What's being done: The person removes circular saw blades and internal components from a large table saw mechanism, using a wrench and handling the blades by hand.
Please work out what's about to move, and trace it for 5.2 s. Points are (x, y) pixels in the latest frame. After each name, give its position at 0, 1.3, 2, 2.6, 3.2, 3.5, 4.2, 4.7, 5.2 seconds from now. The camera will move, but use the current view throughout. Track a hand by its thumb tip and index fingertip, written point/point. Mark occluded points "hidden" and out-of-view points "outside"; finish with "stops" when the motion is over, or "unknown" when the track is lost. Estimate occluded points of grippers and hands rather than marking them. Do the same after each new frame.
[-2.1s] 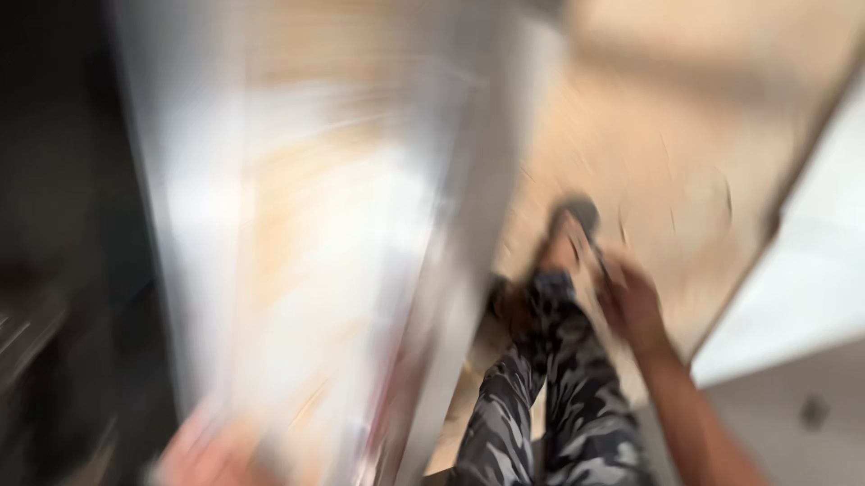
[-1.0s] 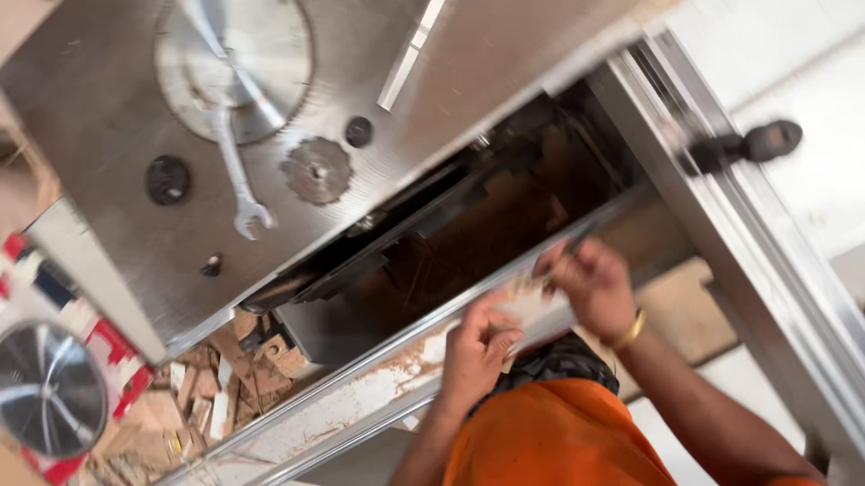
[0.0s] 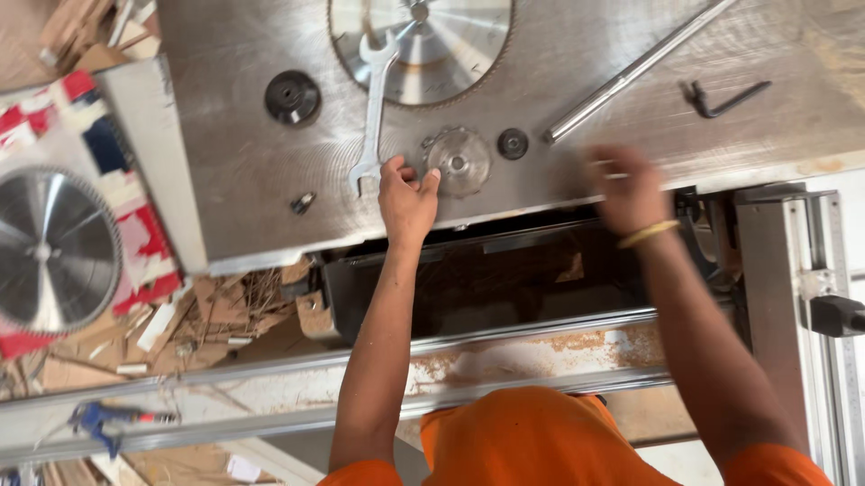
small toothed scoring blade half: (457, 162) (476, 274) (490, 283) (457, 311) (463, 323) (484, 295) (550, 123) (469, 57) (469, 56)
small toothed scoring blade half: hidden hidden hidden hidden (446, 313) (467, 299) (427, 255) (433, 229) (448, 218)
thin round metal shims: hidden hidden hidden hidden hidden hidden (427, 254) (433, 229) (448, 219)
left hand: (435, 173)/(403, 157) (453, 287)/(443, 276) (467, 295)/(465, 280) (445, 329)/(444, 303) (434, 339)/(446, 308) (443, 318)/(447, 291) (410, 271)/(401, 251) (417, 245)/(408, 226) (433, 238)/(423, 220)
right hand: (597, 167)/(598, 150) (592, 148)/(603, 139) (504, 280)/(512, 240) (465, 357)/(473, 254) (469, 372)/(468, 267) (503, 334)/(487, 247) (564, 113)/(546, 104) (483, 45)/(494, 28) (487, 159)/(493, 132)

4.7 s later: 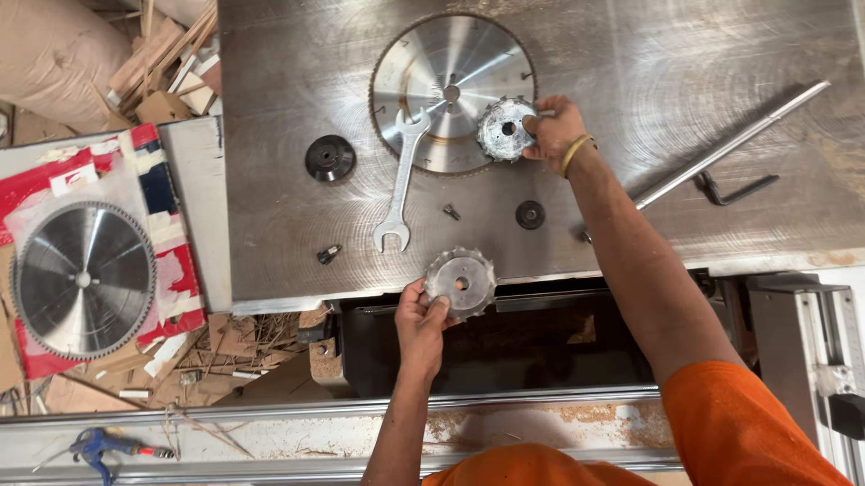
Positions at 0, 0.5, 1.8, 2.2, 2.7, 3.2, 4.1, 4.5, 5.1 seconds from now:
small toothed scoring blade half: (461, 283) (476, 275) (495, 304) (496, 303) (487, 303) (469, 293) (456, 165) (405, 143) (426, 128)
thin round metal shims: (461, 283) (478, 276) (497, 301) (495, 302) (486, 305) (549, 297) (578, 279) (599, 235) (593, 264)
left hand: (444, 297)/(436, 277) (461, 293)/(452, 273) (480, 323)/(468, 308) (479, 324)/(468, 313) (472, 329)/(459, 317) (458, 311)/(446, 292) (433, 176)/(432, 171) (374, 152)/(375, 145) (428, 138)/(405, 138)
right hand: (523, 120)/(533, 106) (523, 225)/(530, 201) (501, 309)/(521, 285) (496, 308)/(515, 285) (489, 303)/(504, 283) (554, 300)/(562, 287) (596, 273)/(591, 268) (608, 225)/(601, 222) (597, 259)/(600, 269)

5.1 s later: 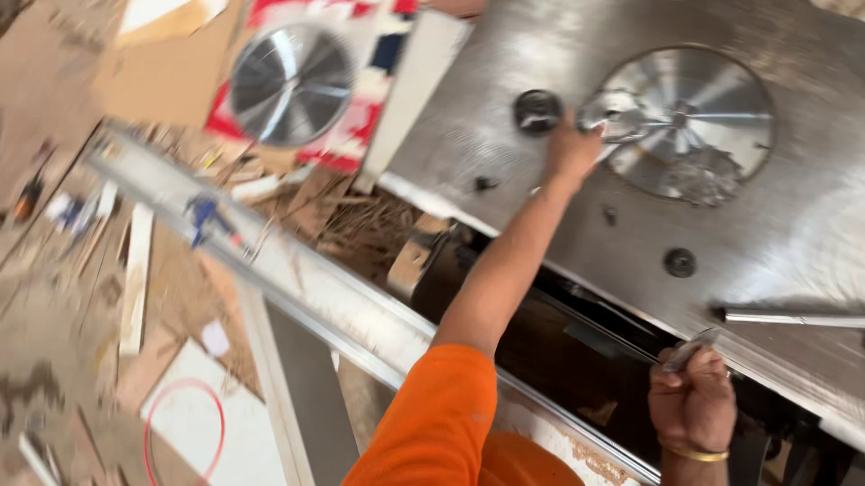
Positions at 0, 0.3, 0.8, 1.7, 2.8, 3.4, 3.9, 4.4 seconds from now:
small toothed scoring blade half: (612, 117) (712, 93) stops
thin round metal shims: (691, 351) (626, 341) (563, 348) (472, 269) (387, 78) (374, 80) (457, 254) (493, 368)
large shiny circular saw blade: (291, 85) (291, 85) (255, 49) outside (32, 65) (24, 71) (153, 71) (236, 174)
translucent white paper sheet: (351, 61) (351, 61) (351, 61) (351, 61) (323, 26) (314, 22) (339, 50) (339, 50)
left hand: (604, 127)/(579, 113) (477, 229)/(472, 216) (297, 111)/(284, 114) (248, 28)/(251, 33) (83, 203)/(84, 206) (103, 219)/(92, 209) (252, 198)/(241, 193) (335, 234)/(337, 219)
right hand: (697, 348)/(695, 360) (640, 343)/(634, 336) (578, 339)/(571, 335) (487, 266)/(480, 260) (388, 67)/(390, 56) (373, 81)/(378, 86) (462, 246)/(460, 232) (505, 357)/(499, 343)

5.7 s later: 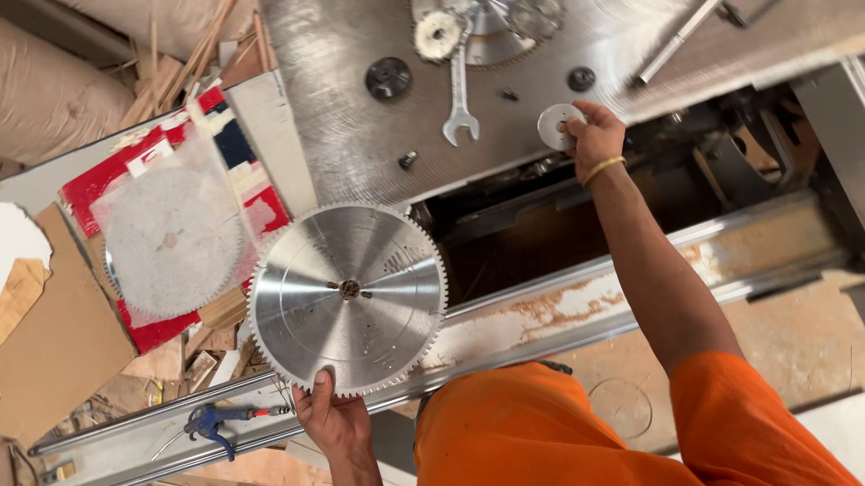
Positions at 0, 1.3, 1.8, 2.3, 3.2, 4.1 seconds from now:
thin round metal shims: (561, 127) (508, 142) stops
large shiny circular saw blade: (349, 293) (312, 243) (300, 141) (311, 122) (565, 289) (659, 272)
large black arbor flange: (388, 78) (402, 64) (594, 43) (614, 39) (558, 71) hidden
left hand: (326, 373)/(305, 365) (297, 312)/(284, 293) (292, 202)/(270, 197) (301, 195)/(283, 189) (488, 331)/(483, 318) (524, 291)/(518, 259)
right hand: (569, 124)/(573, 104) (412, 63)/(409, 37) (602, 25)/(608, 11) (628, 31)/(632, 21) (670, 281)/(668, 289) (796, 309)/(788, 319)

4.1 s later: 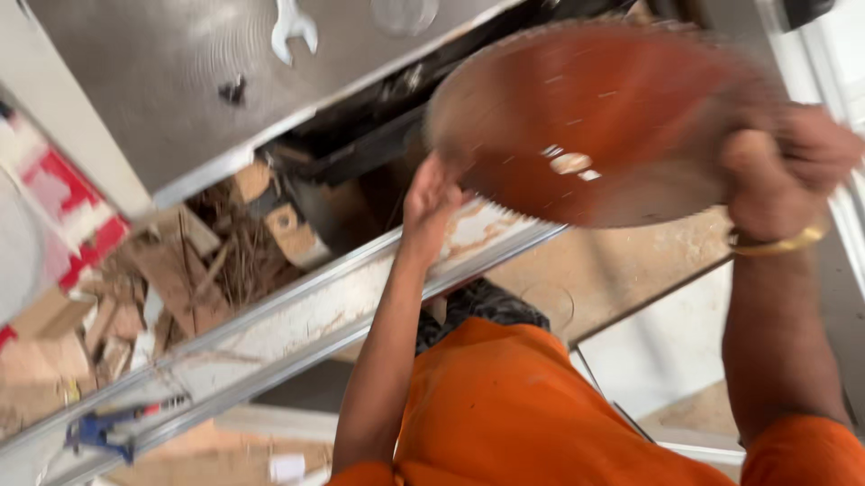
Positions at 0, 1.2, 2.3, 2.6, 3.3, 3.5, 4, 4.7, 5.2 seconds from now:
large shiny circular saw blade: (595, 132) (511, 178) (532, 188) (468, 143) (433, 117) (434, 115) (434, 107) (440, 105) (438, 101)
left hand: (453, 185)/(447, 151) (411, 259)/(426, 273) (412, 227)/(438, 222) (364, 179)/(389, 180) (345, 138)/(365, 139) (347, 137)/(366, 136) (354, 139)/(369, 130) (353, 141)/(376, 130) (342, 143)/(363, 130)
right hand: (743, 142)/(736, 159) (645, 112)/(638, 145) (685, 132)/(674, 130) (602, 79)/(592, 80) (511, 54)/(510, 54) (510, 52)/(508, 54) (508, 46)/(505, 47) (508, 40)/(505, 42) (504, 39)/(506, 38)

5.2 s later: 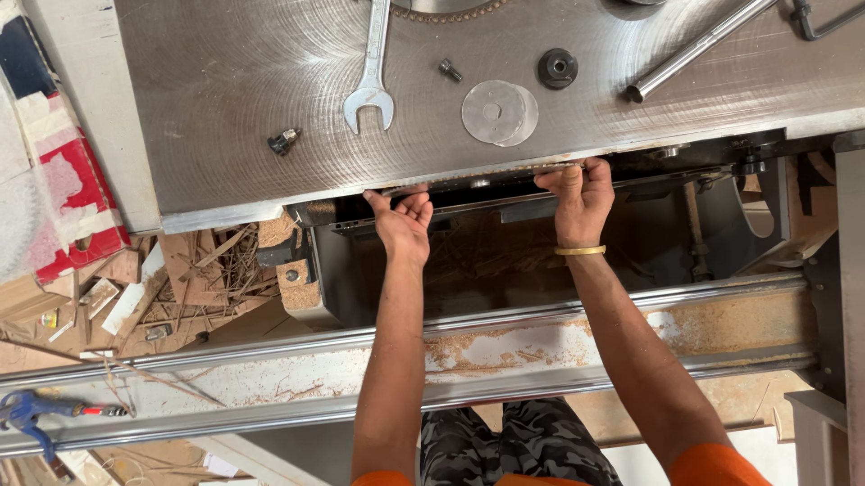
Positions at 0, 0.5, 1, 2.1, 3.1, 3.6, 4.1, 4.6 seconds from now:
large shiny circular saw blade: (480, 175) (484, 179) (481, 184) (466, 189) stops
large black arbor flange: hidden outside outside outside outside (613, 3) (514, 343) (503, 330)
left hand: (368, 195)/(395, 185) (475, 186)/(477, 180) (472, 185)/(478, 188) (326, 267)/(321, 257) (309, 282)/(298, 268) (314, 371)/(302, 357) (512, 365)/(504, 331) (481, 361)/(490, 339)
right hand: (572, 166)/(573, 159) (590, 185)/(612, 168) (606, 227)/(617, 208) (555, 95)/(536, 67) (540, 85)/(543, 41) (601, 18)/outside (528, 346)/(516, 330) (499, 357)/(507, 297)

